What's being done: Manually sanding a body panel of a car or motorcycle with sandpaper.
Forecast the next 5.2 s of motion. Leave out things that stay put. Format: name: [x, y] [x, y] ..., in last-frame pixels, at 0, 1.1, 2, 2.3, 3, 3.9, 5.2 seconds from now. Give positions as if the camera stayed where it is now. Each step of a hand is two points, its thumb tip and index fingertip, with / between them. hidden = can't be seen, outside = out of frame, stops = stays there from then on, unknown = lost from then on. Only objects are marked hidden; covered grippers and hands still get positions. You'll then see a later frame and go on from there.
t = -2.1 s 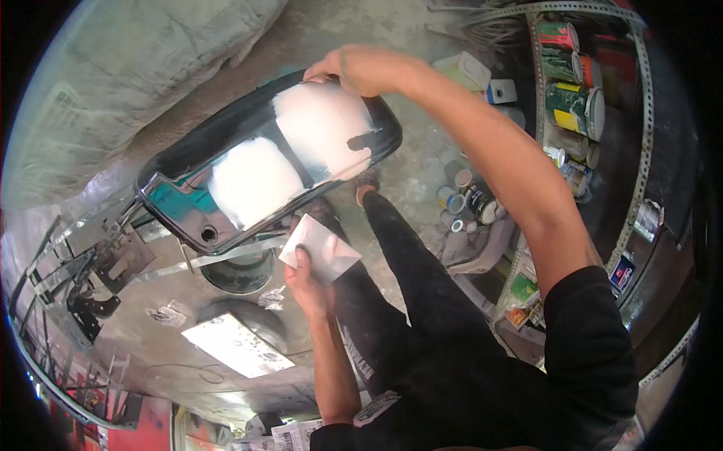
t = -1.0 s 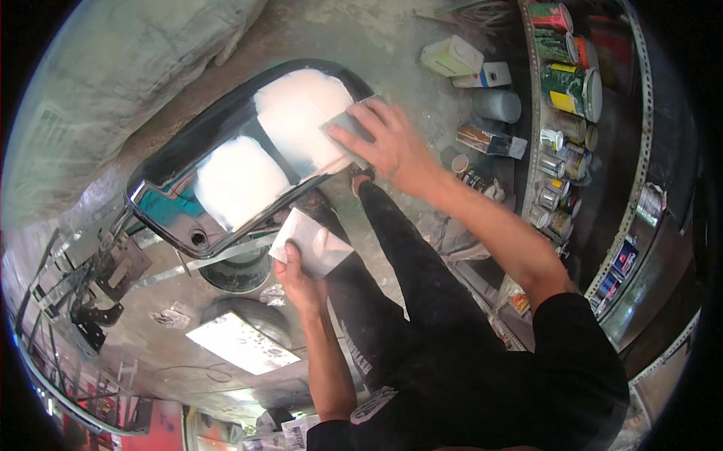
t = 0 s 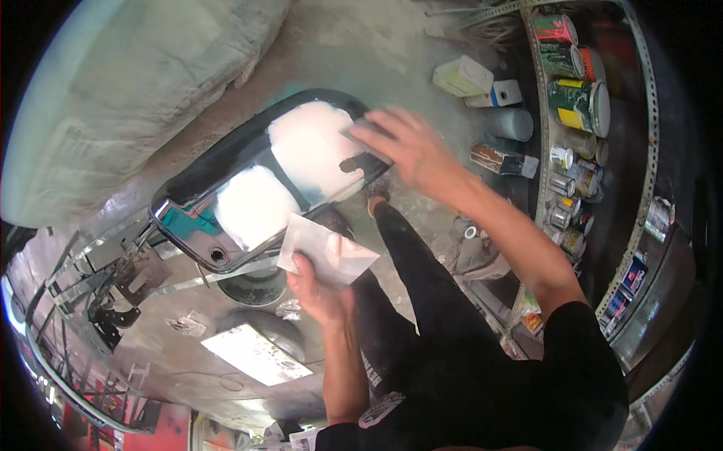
metal putty spreader with a dab of pink filler: [325, 253] [325, 265] [337, 250] [336, 254] [306, 257] [342, 267] [339, 267]
shiny rectangular metal putty spreader: [368, 138] [365, 160] [380, 226] [405, 227] [395, 246] [376, 203] [372, 191]
left hand: [292, 253]/[297, 231] [299, 263]/[304, 249] [308, 248]/[314, 228] [305, 250]/[311, 232] [281, 258]/[280, 239] [320, 262]/[323, 249] [317, 262]/[323, 251]
right hand: [388, 150]/[359, 132] [379, 174]/[346, 154] [406, 249]/[381, 232] [417, 240]/[396, 227] [412, 262]/[386, 248] [387, 221]/[365, 201] [383, 210]/[364, 192]

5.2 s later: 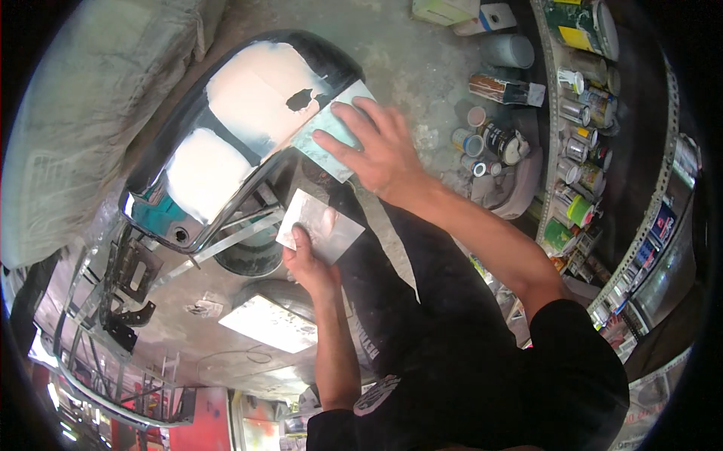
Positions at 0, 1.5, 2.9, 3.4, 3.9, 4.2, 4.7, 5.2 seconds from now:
metal putty spreader with a dab of pink filler: [320, 227] [313, 229] [314, 229] [313, 232] [315, 230] [318, 229] [322, 232] [359, 266]
shiny rectangular metal putty spreader: [336, 131] [324, 140] [322, 147] [324, 158] [330, 137] [327, 135] [345, 143] [374, 173]
left hand: [292, 225]/[299, 211] [287, 229]/[292, 214] [288, 229]/[293, 213] [287, 231]/[292, 215] [290, 229]/[296, 215] [292, 228]/[299, 214] [296, 230]/[301, 217] [340, 260]/[344, 251]
right hand: [356, 151]/[323, 133] [340, 159]/[311, 138] [341, 168]/[312, 150] [340, 177]/[313, 156] [349, 157]/[318, 137] [345, 155]/[317, 136] [363, 162]/[334, 145] [404, 168]/[371, 153]

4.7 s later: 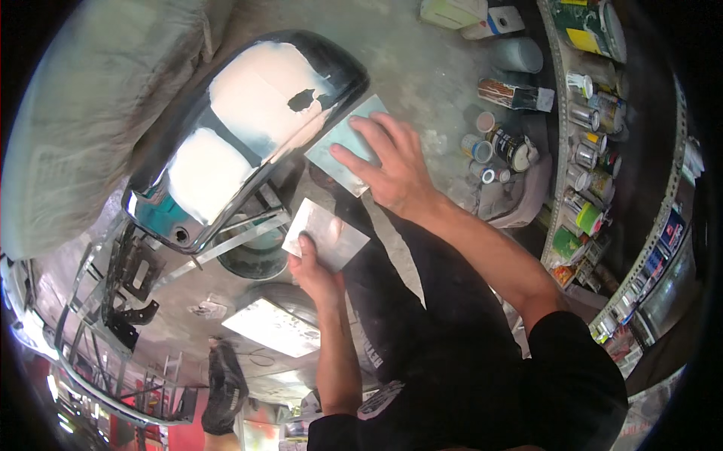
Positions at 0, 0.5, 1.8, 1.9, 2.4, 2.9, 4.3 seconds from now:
metal putty spreader with a dab of pink filler: [325, 236] [364, 271] [369, 273] [370, 272] [369, 272] stops
shiny rectangular metal putty spreader: [350, 144] [379, 176] [337, 133] [337, 131] [339, 130] [336, 131] [357, 125]
left hand: [299, 233]/[305, 220] [344, 265]/[348, 256] [358, 262]/[367, 257] [358, 262]/[368, 257] [359, 261]/[367, 256] [357, 260]/[366, 255] [354, 256]/[364, 252]
right hand: [368, 165]/[339, 146] [410, 171]/[377, 155] [336, 177]/[320, 159] [336, 173]/[319, 155] [337, 173]/[320, 153] [335, 175]/[318, 157] [358, 165]/[339, 145]

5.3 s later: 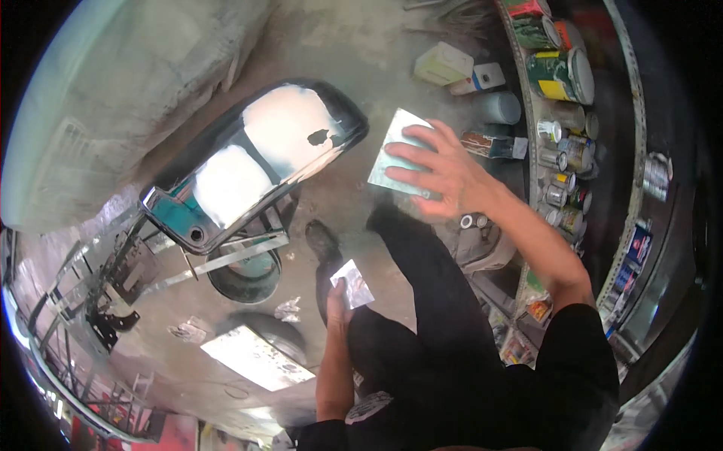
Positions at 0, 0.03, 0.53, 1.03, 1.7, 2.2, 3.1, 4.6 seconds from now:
metal putty spreader with a dab of pink filler: [352, 284] [355, 284] [402, 259] [413, 249] [408, 246] [402, 237] [376, 225] [357, 209]
shiny rectangular metal putty spreader: [406, 153] [403, 149] [351, 106] [298, 115] [311, 126] [350, 106] [291, 129] [389, 146]
left hand: [340, 275]/[348, 269] [342, 274]/[350, 267] [385, 252]/[389, 246] [396, 244]/[401, 238] [393, 241]/[396, 234] [385, 233]/[388, 227] [355, 229]/[354, 221] [325, 223]/[327, 205]
right hand: [418, 187]/[391, 164] [418, 181]/[391, 160] [386, 132]/[357, 126] [338, 131]/[304, 135] [348, 141]/[319, 147] [387, 117]/[359, 123] [336, 143]/[303, 151] [429, 165]/[391, 160]

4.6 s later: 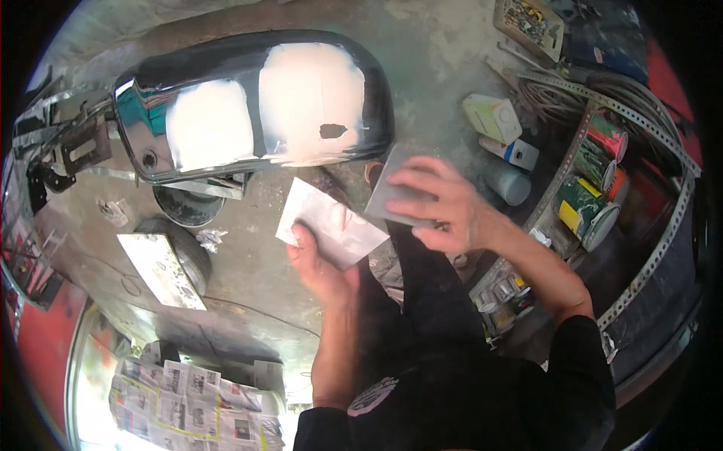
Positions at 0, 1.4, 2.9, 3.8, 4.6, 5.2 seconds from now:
metal putty spreader with a dab of pink filler: [330, 224] [334, 219] [297, 281] [388, 332] [473, 372] [558, 182]
shiny rectangular metal putty spreader: [402, 187] [384, 111] [451, 265] hidden [666, 246] [588, 40]
left hand: [291, 221]/[303, 199] [307, 217]/[314, 205] [250, 288]/[281, 265] [248, 391]/[241, 259] [464, 404]/[465, 363] [547, 243]/[519, 195]
right hand: [425, 228]/[395, 205] [410, 150]/[379, 138] [461, 314]/[435, 288] unknown

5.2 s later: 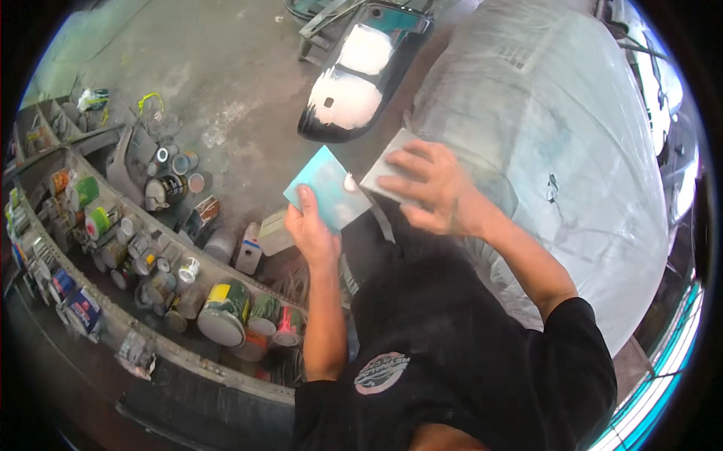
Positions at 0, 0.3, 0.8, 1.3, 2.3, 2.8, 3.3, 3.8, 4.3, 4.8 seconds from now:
metal putty spreader with a dab of pink filler: [328, 189] [329, 181] [375, 237] [379, 242] stops
shiny rectangular metal putty spreader: [396, 169] [367, 179] [360, 99] [339, 96] [341, 103] [337, 98] [336, 99] [345, 100] [373, 111] [383, 111]
left hand: [300, 186]/[316, 174] [305, 180]/[324, 171] [361, 227]/[369, 224] [369, 230]/[378, 227] stops
right hand: [411, 205]/[387, 178] [382, 213]/[355, 193] [370, 125]/[349, 106] [352, 123]/[332, 106] [352, 132]/[334, 117] [350, 126]/[330, 114] [350, 127]/[328, 114] [357, 128]/[335, 115] [381, 138]/[361, 125] [395, 140]/[371, 122]

